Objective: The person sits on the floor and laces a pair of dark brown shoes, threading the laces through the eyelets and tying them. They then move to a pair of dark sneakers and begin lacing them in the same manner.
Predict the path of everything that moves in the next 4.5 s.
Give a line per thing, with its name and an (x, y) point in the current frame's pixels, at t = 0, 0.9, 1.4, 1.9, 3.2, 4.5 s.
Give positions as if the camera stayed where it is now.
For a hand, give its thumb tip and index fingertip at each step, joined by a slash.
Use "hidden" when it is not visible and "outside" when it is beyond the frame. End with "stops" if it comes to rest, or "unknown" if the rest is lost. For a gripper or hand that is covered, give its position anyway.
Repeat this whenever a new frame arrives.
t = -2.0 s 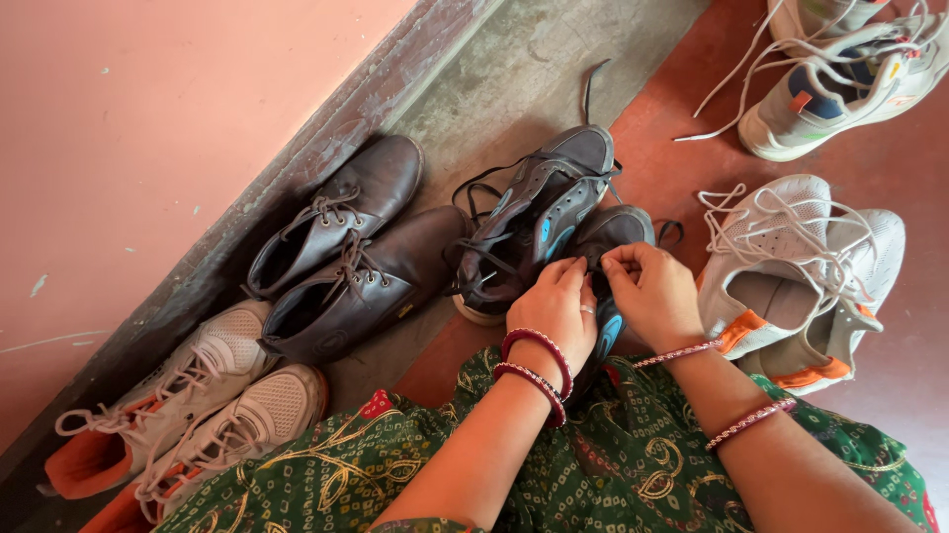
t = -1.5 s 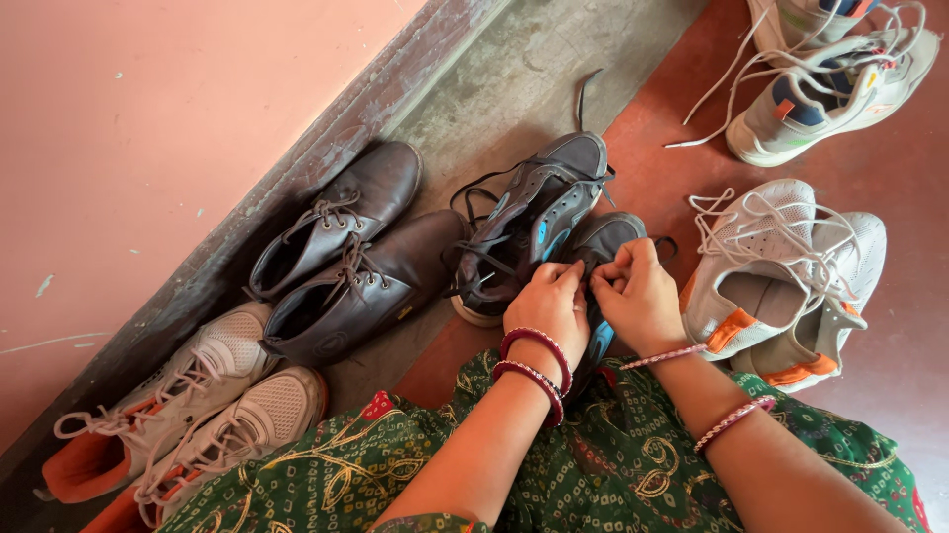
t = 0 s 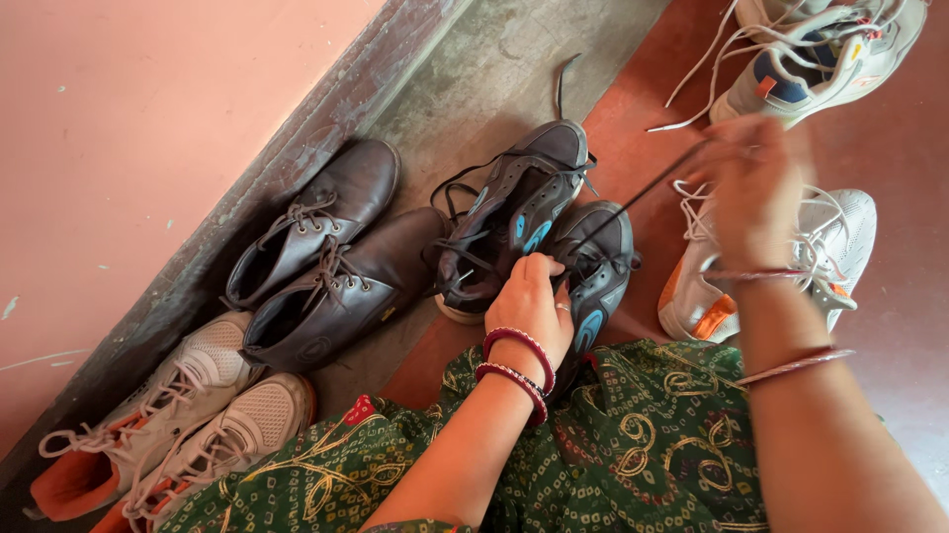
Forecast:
black shoelace: (623, 209) (656, 220) (588, 265) (576, 303) (570, 281) (569, 279)
left hand: (564, 298)/(554, 270) (523, 249)/(517, 238) (510, 354)/(493, 338) (522, 385)/(512, 387) (536, 318)/(541, 307) (548, 319)/(535, 309)
right hand: (725, 139)/(720, 136) (785, 139)/(778, 142) (652, 297)/(647, 266) (585, 298)/(584, 280) (581, 276)/(582, 269) (575, 277)/(560, 267)

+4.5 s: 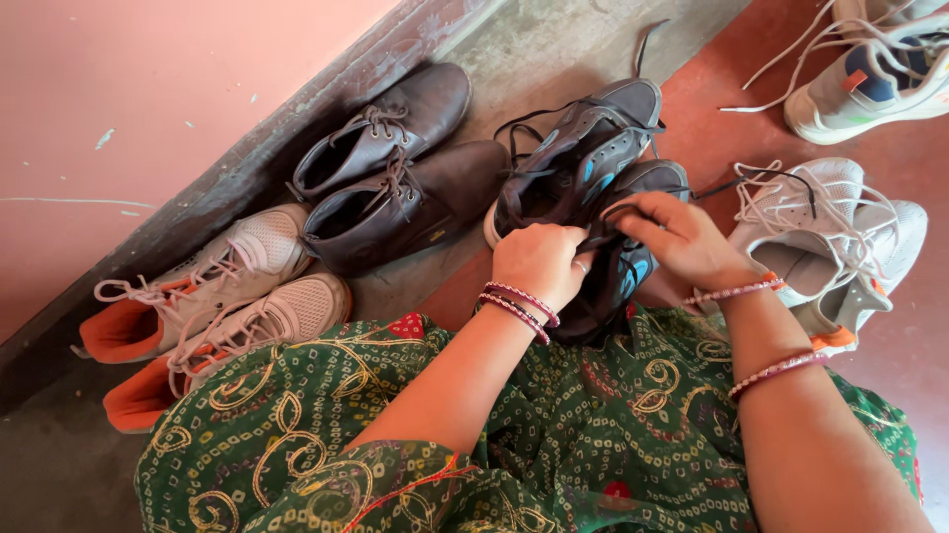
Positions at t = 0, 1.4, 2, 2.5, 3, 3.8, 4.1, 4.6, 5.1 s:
dark sneaker with blue logo: (617, 258) (616, 256) (619, 250) (615, 247) (628, 248) (625, 244) (634, 234) (635, 175) (466, 193)
black shoelace: (615, 228) (619, 219) (648, 218) (635, 227) (634, 234) (640, 244) (645, 222) (652, 216) (475, 224)
left hand: (591, 257)/(579, 248) (573, 260)/(574, 260) (586, 267)/(567, 256) (579, 259)/(564, 252) (588, 255)/(608, 211) (599, 261)/(575, 254) (597, 252)/(584, 242) (552, 254)/(554, 176) (385, 270)/(377, 219)
right hand: (625, 222)/(612, 212) (624, 196)/(618, 198) (681, 170)/(668, 168) (668, 212)/(644, 210) (636, 253)/(649, 263) (655, 259)/(662, 259) (665, 237)/(664, 234) (691, 265)/(682, 240) (578, 261)/(549, 294)

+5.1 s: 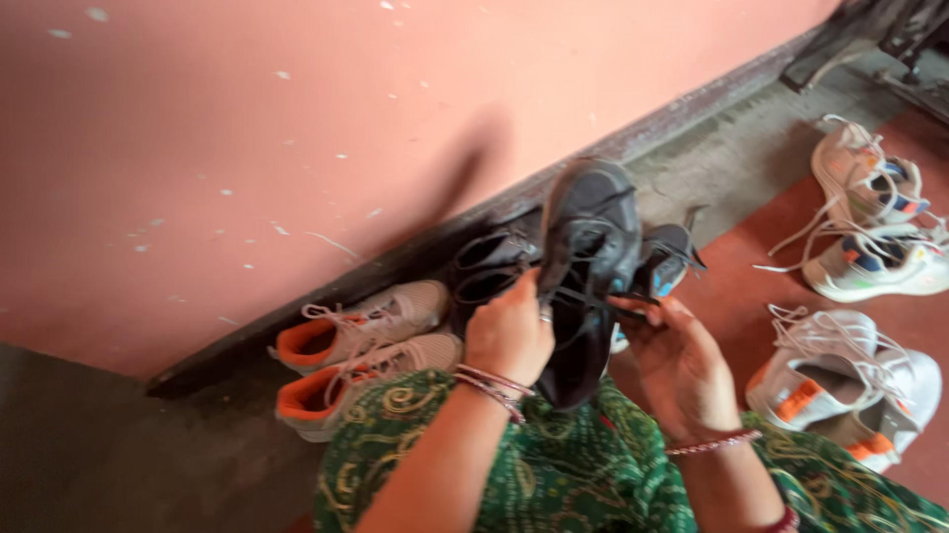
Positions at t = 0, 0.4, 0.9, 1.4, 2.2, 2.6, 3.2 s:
dark sneaker with blue logo: (586, 274) (571, 244) (542, 197) (546, 222) (588, 241) (593, 256) (596, 242)
black shoelace: (599, 289) (579, 267) (544, 196) (553, 220) (587, 251) (618, 274) (613, 276)
left hand: (545, 306)/(540, 276) (526, 302)/(515, 243) (497, 270)/(487, 209) (495, 270)/(502, 227) (527, 275)/(537, 242) (532, 282)/(551, 250) (533, 274)/(546, 242)
right hand: (675, 307)/(657, 324) (618, 300)/(628, 279) (524, 239)/(533, 224) (572, 216)/(550, 228) (606, 246)/(587, 239) (641, 221)/(621, 235) (652, 237)/(624, 232)

